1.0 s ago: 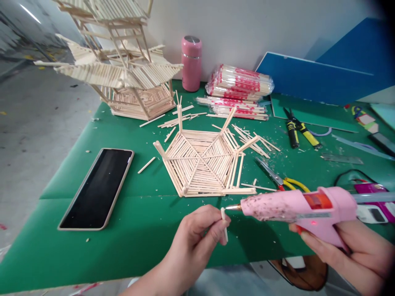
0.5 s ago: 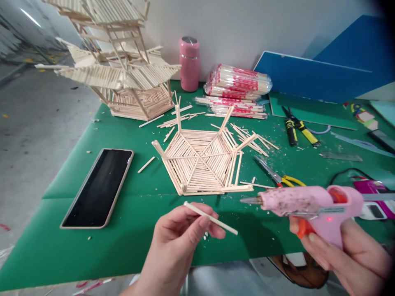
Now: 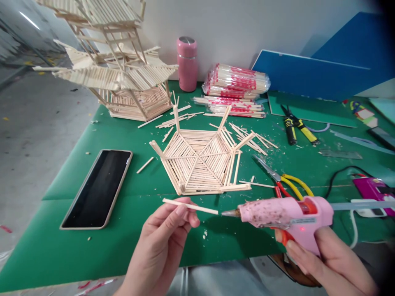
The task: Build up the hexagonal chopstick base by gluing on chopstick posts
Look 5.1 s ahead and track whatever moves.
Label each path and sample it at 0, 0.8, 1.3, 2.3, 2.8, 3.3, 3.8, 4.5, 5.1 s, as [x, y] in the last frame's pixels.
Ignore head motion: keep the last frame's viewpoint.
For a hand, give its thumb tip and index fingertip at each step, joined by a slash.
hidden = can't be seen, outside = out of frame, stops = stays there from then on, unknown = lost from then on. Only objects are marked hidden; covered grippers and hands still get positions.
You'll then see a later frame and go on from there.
pink hot glue gun: [293, 215] [289, 212] [290, 214] [290, 213] [293, 208] [319, 162] [282, 157] stops
short chopstick piece: [191, 206] [193, 207] [194, 207] [193, 207] [194, 207] [200, 216] [219, 218] [248, 130] [198, 185]
left hand: [187, 205]/[192, 205] [188, 204]/[194, 204] [188, 206]/[194, 206] [189, 206]/[194, 205] [190, 206]/[195, 206] [196, 215]/[203, 219] [219, 219]/[221, 236] [185, 227]/[187, 221] [183, 197]/[182, 191]
right hand: [288, 240]/[280, 232] [286, 238]/[281, 233] [286, 238]/[277, 227] [285, 239]/[278, 231] [290, 237]/[284, 230] [317, 176]/[317, 175] [255, 222]/[252, 218] [247, 139]/[245, 142] [206, 176]/[211, 182]

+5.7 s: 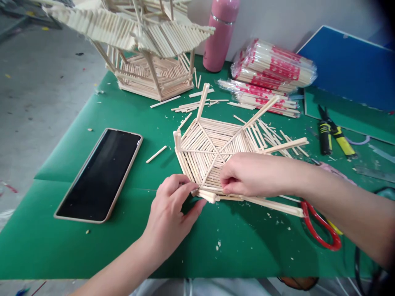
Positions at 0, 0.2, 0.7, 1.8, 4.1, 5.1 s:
left hand: [200, 199]/[200, 189] [198, 197]/[200, 189] [196, 195]/[204, 191] [197, 194]/[203, 192] [192, 204]/[193, 186] [189, 192]/[185, 178]
right hand: [228, 190]/[234, 196] [230, 190]/[237, 196] [235, 193]/[244, 197] [231, 194]/[238, 201] unknown

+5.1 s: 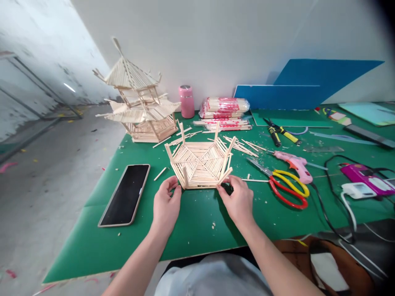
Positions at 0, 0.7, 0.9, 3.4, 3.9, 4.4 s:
hexagonal chopstick base with posts: [201, 161] [201, 155] [204, 151] [207, 167] stops
left hand: [182, 185]/[179, 179] [188, 161]/[189, 166] [193, 154]/[195, 161] unknown
right hand: [221, 186]/[223, 183] [225, 168]/[225, 170] [231, 166]/[234, 162] [221, 179]/[219, 187] stops

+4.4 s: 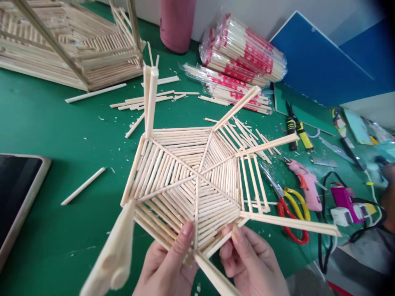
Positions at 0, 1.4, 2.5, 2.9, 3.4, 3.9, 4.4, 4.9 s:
short chopstick piece: [226, 238] [239, 254] [232, 247] [229, 242] [226, 245] hidden hidden hidden
hexagonal chopstick base with posts: [197, 173] [219, 184] [209, 178] [208, 176] [209, 183] [199, 180] [191, 179] [183, 166]
left hand: [201, 223]/[202, 213] [190, 219]/[210, 220] [185, 218]/[201, 225] [191, 218]/[204, 217] [194, 225]/[208, 228] [156, 242]/[171, 198] unknown
right hand: [233, 230]/[225, 238] [241, 231]/[238, 269] [237, 232]/[230, 272] [232, 232]/[218, 264] [234, 239]/[216, 266] [257, 248]/[245, 190] [244, 247]/[238, 198] [230, 240]/[231, 201]

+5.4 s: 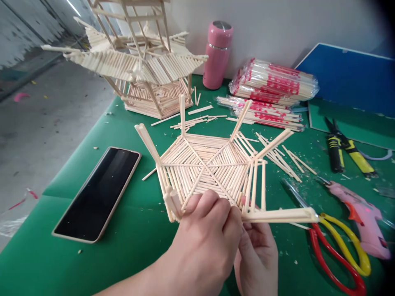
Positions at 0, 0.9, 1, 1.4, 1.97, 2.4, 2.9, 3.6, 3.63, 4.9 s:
hexagonal chopstick base with posts: [205, 166] [205, 166] [205, 165] [204, 166] [204, 166] [221, 171] [246, 160] [235, 156] [234, 155] [234, 158]
left hand: [235, 227]/[234, 230] [235, 233]/[239, 234] [235, 233]/[238, 233] [235, 231]/[236, 234] [235, 232]/[239, 223] [218, 219]/[233, 203] [212, 186]/[244, 168] [208, 177]/[243, 165] [208, 177]/[243, 166] [220, 191]/[244, 183]
right hand: [237, 225]/[243, 207] [237, 226]/[243, 207] [237, 226]/[243, 207] [241, 226]/[246, 206] [241, 225]/[242, 204] [257, 220]/[256, 189] [291, 231]/[282, 174] [285, 204]/[264, 164] [284, 206]/[265, 165] [271, 208]/[277, 176]

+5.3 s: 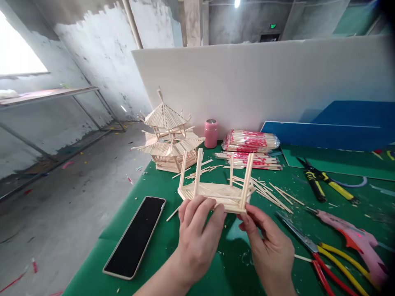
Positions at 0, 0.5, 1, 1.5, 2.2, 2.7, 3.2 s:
short chopstick piece: hidden [223, 199] [225, 202] [232, 199] hidden hidden hidden
hexagonal chopstick base with posts: [215, 195] [219, 197] [221, 197] [223, 197] [216, 196] stops
left hand: [217, 214]/[224, 210] [201, 201]/[203, 200] [205, 202]/[205, 210] [215, 213]/[214, 207] [217, 220]/[213, 214] stops
right hand: [244, 218]/[243, 207] [248, 220]/[248, 209] [252, 222]/[251, 210] [259, 216]/[259, 206] [228, 211]/[220, 202] [220, 206]/[215, 210] [221, 206]/[216, 210]

